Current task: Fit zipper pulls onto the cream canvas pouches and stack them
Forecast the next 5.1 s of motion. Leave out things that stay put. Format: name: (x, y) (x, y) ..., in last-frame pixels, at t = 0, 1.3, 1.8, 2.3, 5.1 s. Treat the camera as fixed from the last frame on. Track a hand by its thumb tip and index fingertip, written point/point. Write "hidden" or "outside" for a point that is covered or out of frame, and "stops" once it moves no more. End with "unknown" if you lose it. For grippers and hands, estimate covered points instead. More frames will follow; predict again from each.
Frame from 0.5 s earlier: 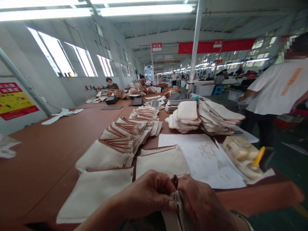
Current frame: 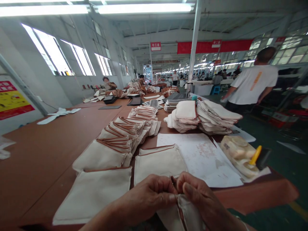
cream canvas pouch with brown zipper: (182, 216) (180, 218) (182, 219) (184, 220) (165, 171)
left hand: (182, 200)/(175, 208) (174, 194)/(175, 203) (177, 205)/(180, 209) (188, 203)/(180, 205) unknown
right hand: (181, 190)/(185, 198) (180, 198)/(185, 203) (185, 198)/(187, 203) (191, 199)/(192, 213) (184, 175)/(188, 175)

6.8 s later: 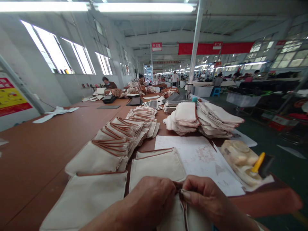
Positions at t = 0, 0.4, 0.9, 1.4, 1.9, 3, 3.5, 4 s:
cream canvas pouch with brown zipper: (184, 216) (185, 226) (185, 229) (187, 226) outside outside outside outside
left hand: (170, 193)/(169, 204) (171, 202)/(175, 206) (170, 195)/(174, 203) (171, 195)/(175, 200) (167, 200)/(171, 204) (184, 196)/(178, 210) (186, 216)/(180, 226) (185, 225)/(186, 228)
right hand: (182, 195)/(188, 205) (184, 202)/(184, 212) (183, 201)/(181, 209) (182, 196)/(178, 204) (181, 213)/(179, 220) (183, 214)/(188, 224) (185, 207)/(187, 215) (195, 230)/(192, 228)

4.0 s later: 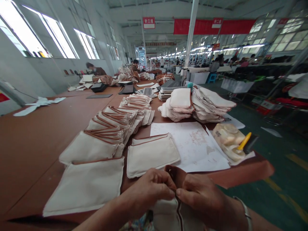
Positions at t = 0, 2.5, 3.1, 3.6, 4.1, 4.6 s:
cream canvas pouch with brown zipper: (177, 213) (169, 90) (181, 95) stops
cream canvas pouch with brown zipper: (152, 155) (152, 155) (153, 155) (154, 158) (154, 165) (151, 193)
left hand: (176, 198)/(177, 200) (151, 166)/(152, 155) (162, 142)/(159, 138) (170, 139)/(168, 138) (156, 154)/(160, 149) (155, 194)/(151, 190)
right hand: (185, 200)/(182, 199) (182, 90)/(180, 92) (175, 146)/(175, 147) (177, 151)/(173, 148) (178, 140)/(173, 138) (159, 177)/(162, 182)

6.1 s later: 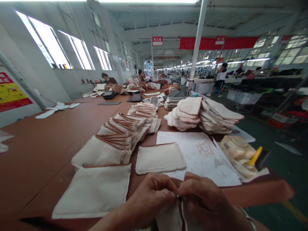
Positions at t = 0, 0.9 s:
cream canvas pouch with brown zipper: (177, 217) (185, 222)
left hand: (176, 199)/(180, 204) (185, 204)/(178, 210)
right hand: (186, 198)/(182, 203) (185, 202)/(195, 212)

